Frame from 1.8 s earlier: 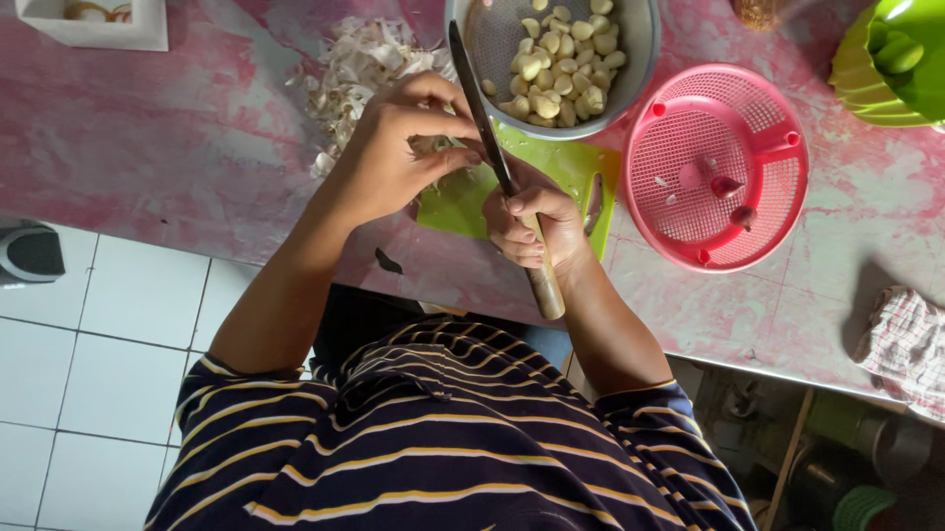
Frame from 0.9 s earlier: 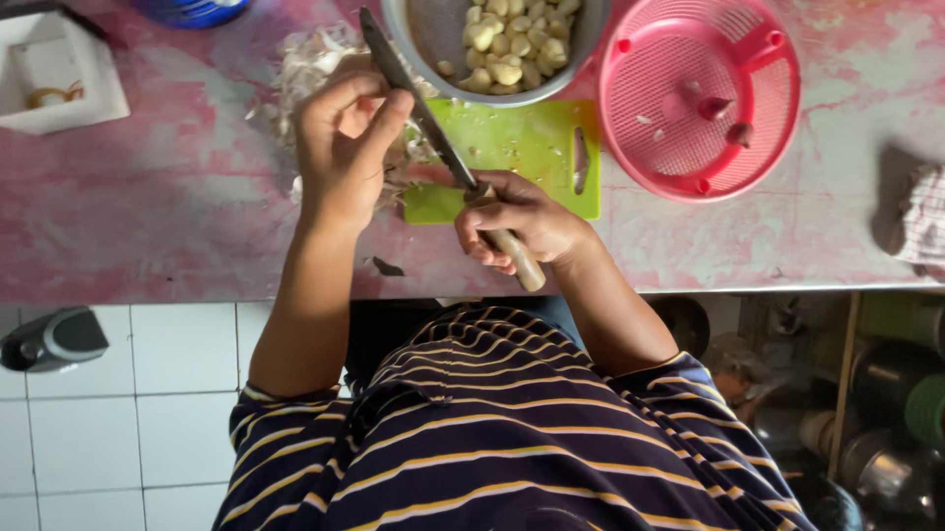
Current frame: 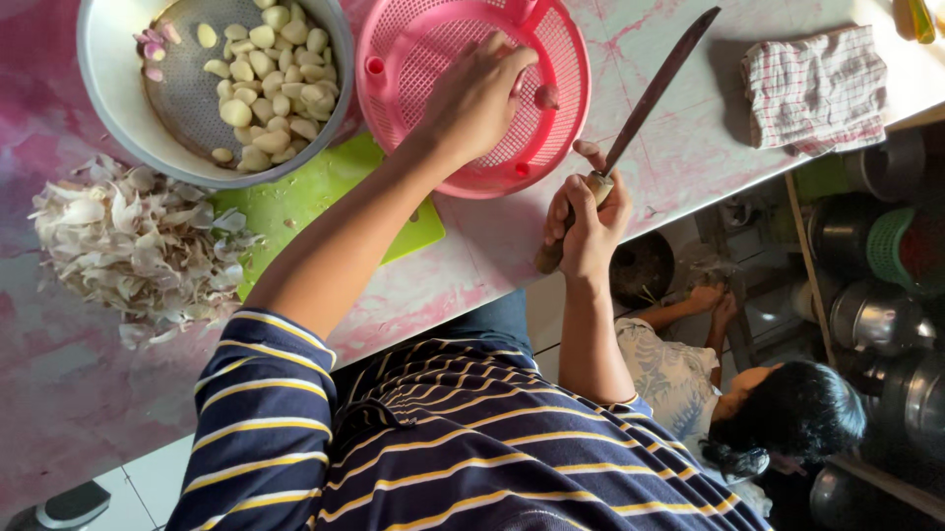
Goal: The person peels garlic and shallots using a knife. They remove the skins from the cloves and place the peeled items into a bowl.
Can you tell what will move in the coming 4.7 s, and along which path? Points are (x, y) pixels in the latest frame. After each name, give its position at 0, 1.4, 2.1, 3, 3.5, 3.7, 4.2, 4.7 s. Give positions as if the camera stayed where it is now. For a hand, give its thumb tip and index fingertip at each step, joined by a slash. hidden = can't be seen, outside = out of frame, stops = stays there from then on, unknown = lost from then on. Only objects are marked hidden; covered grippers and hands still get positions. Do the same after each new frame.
wooden-handled knife: (623, 143) (204, 348) (219, 331) (209, 285) (128, 311) (125, 313) (107, 328) (120, 324)
red shallot: (517, 84) (254, 314) (260, 314) (237, 304) (163, 325) (161, 323) (157, 318) (149, 323)
left hand: (512, 95)/(527, 64) (220, 351)/(189, 320) (218, 352)/(182, 329) (161, 349)/(166, 317) (87, 363)/(67, 336) (125, 348)/(80, 318) (94, 353)/(71, 324) (67, 373)/(71, 339)
right hand: (571, 171)/(575, 139) (228, 362)/(196, 319) (240, 345)/(208, 312) (218, 304)/(193, 281) (126, 299)/(147, 325) (115, 297)/(129, 330) (73, 318)/(107, 336) (124, 331)/(115, 298)

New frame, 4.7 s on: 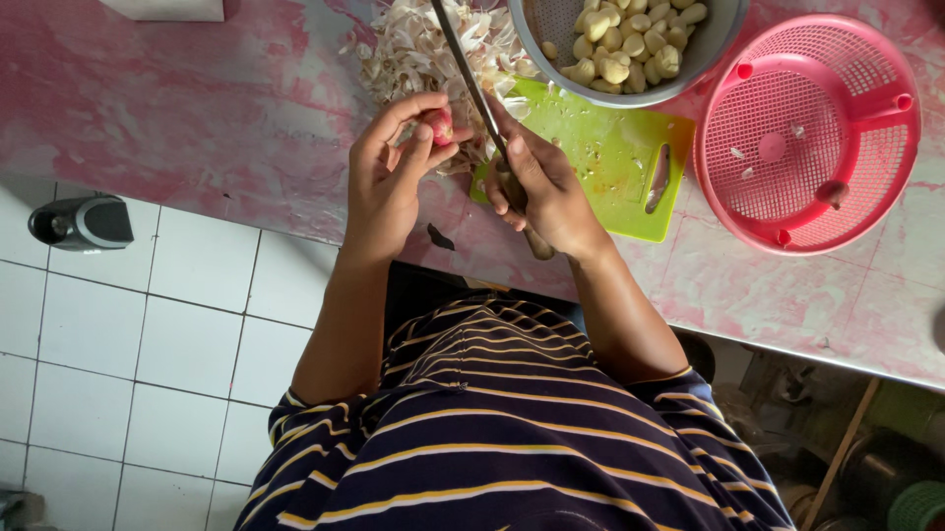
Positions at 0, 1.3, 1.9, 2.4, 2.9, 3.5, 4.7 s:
wooden-handled knife: (489, 122) (458, 184) (456, 172) (480, 115) (491, 112) (515, 105) (785, 201)
red shallot: (437, 127) (464, 163) (450, 150) (439, 141) (428, 131) (459, 125) (666, 198)
left hand: (430, 127)/(444, 100) (460, 182)/(457, 154) (458, 168)/(463, 152) (425, 137)/(440, 116) (442, 133)/(444, 91) (464, 131)/(458, 107) (656, 182)/(669, 180)
right hand: (513, 136)/(486, 95) (476, 205)/(473, 137) (469, 190)/(463, 135) (497, 124)/(464, 104) (515, 85)/(450, 121) (490, 133)/(480, 86) (726, 185)/(726, 179)

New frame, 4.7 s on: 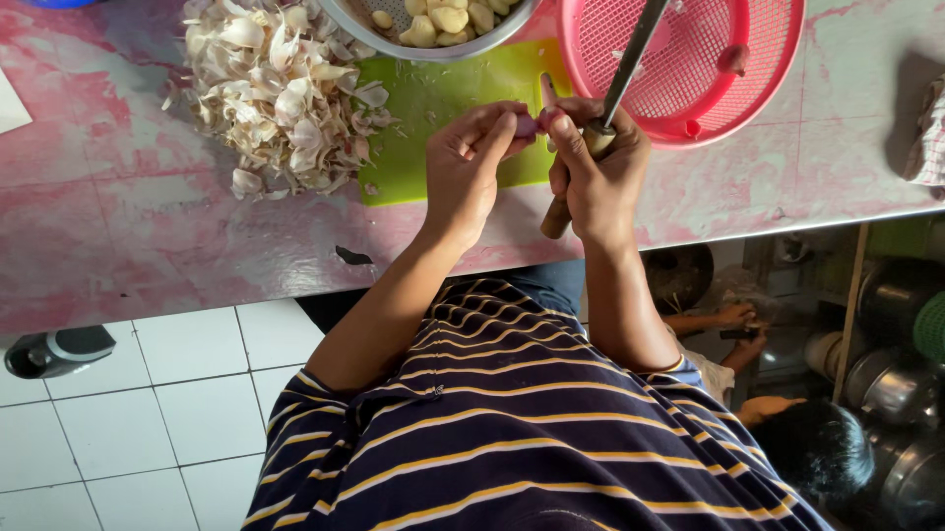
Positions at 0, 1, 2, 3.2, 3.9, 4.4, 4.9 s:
wooden-handled knife: (616, 91) (402, 153) (359, 149) (327, 146) (316, 198) (329, 173) (328, 188)
red shallot: (523, 128) (408, 143) (349, 155) (301, 172) (308, 178) (313, 183) (309, 170)
small pink shallot clove: (549, 119) (513, 125) stops
left hand: (505, 117)/(519, 108) (403, 163)/(382, 140) (342, 165)/(324, 140) (314, 172)/(286, 140) (313, 198)/(291, 184) (313, 189)/(292, 172) (309, 187)/(291, 168)
right hand: (553, 99)/(554, 91) (429, 185)/(425, 112) (374, 172)/(339, 133) (331, 144)/(311, 166) (345, 212)/(310, 176) (339, 182)/(295, 148) (342, 200)/(302, 150)

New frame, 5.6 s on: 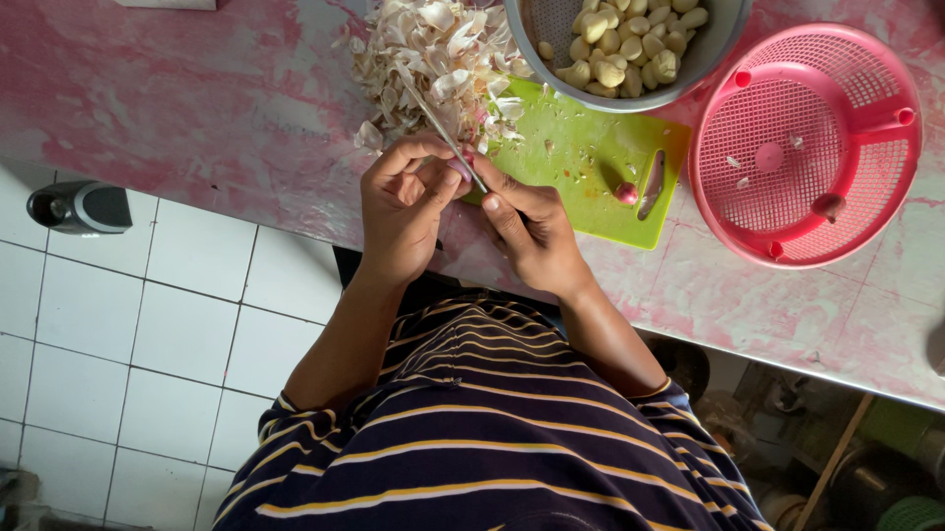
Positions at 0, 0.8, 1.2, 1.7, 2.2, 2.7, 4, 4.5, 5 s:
wooden-handled knife: (472, 174) (484, 153) (469, 122) (459, 135) (449, 161) (434, 178) (463, 153) (457, 166) (462, 151)
red shallot: (461, 165) (457, 151) (418, 135) (429, 145) (436, 137) (444, 153) (449, 156) (453, 149) (445, 153)
left hand: (456, 173)/(450, 155) (454, 163)/(449, 133) (404, 142)/(409, 116) (424, 146)/(430, 102) (425, 151)/(426, 114) (422, 166)/(441, 137) (432, 159)/(461, 148) (436, 162)/(452, 150) (436, 163)/(448, 139)
right hand: (478, 193)/(464, 142) (490, 171)/(468, 127) (488, 125)/(468, 125) (469, 115)/(452, 174) (460, 177)/(456, 108) (456, 205)/(447, 129) (477, 176)/(456, 132) (474, 186)/(456, 124) (476, 175)/(457, 130)

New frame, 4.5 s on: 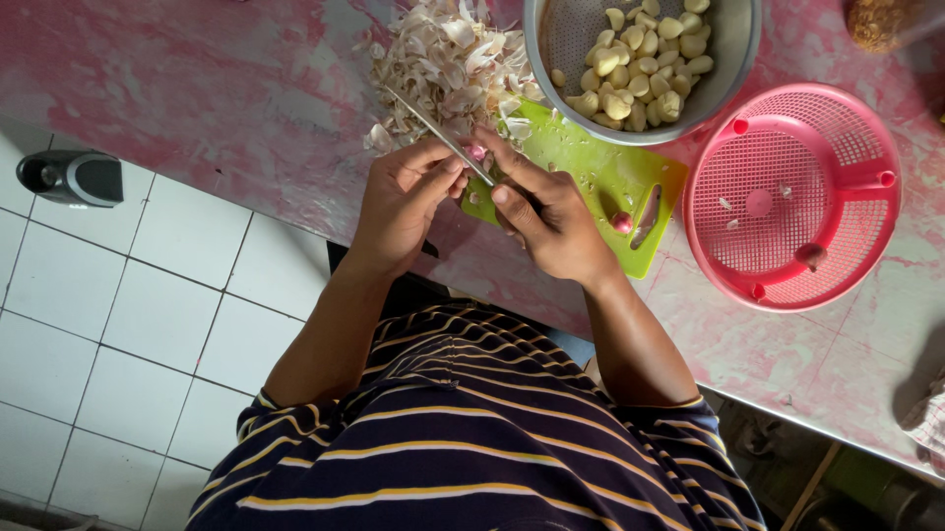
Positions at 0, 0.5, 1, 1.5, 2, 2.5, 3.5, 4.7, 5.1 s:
wooden-handled knife: (478, 170) (484, 156) (489, 139) (465, 179) (463, 176) (466, 169) (468, 177) (482, 152) (470, 171)
red shallot: (475, 153) (466, 156) (456, 144) (463, 154) stops
left hand: (457, 163)/(474, 154) (457, 164)/(471, 143) (457, 155)/(460, 125) (460, 168)/(463, 135) (456, 171)/(456, 138) (459, 168)/(464, 136) (458, 171)/(463, 138) (453, 162)/(460, 133) (459, 168)/(468, 138)
right hand: (492, 190)/(482, 129) (495, 180)/(482, 135) (503, 160)/(500, 105) (481, 203)/(484, 120) (481, 201)/(470, 137) (483, 195)/(472, 139) (486, 200)/(483, 138) (489, 176)/(481, 124) (477, 191)/(470, 132)

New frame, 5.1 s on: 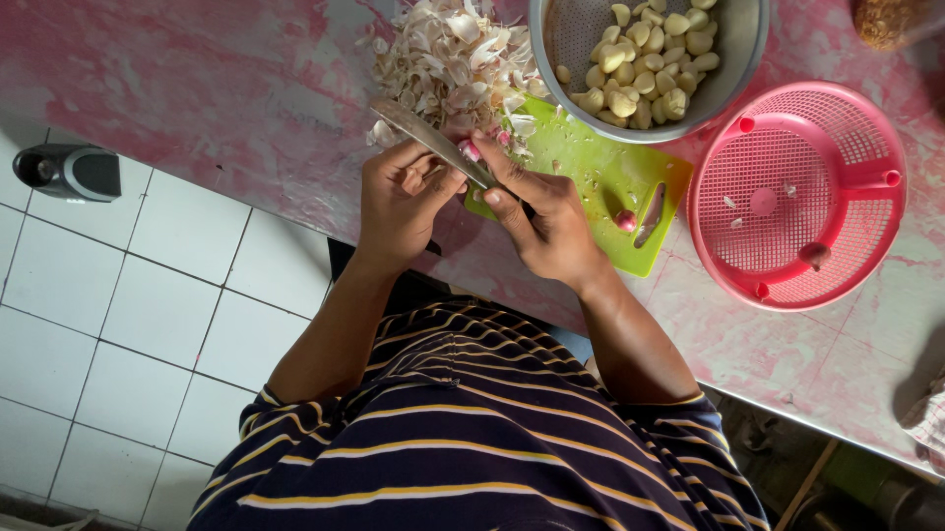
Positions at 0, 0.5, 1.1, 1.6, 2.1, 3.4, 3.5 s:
wooden-handled knife: (472, 170) (474, 166) (479, 163) (500, 142) (476, 165) (495, 146) (499, 144)
right hand: (479, 190)/(473, 130) (491, 191)/(481, 141) (493, 184)/(482, 137) (502, 159)/(509, 99) (485, 186)/(479, 133) (499, 161)/(477, 116) (500, 159)/(483, 109)

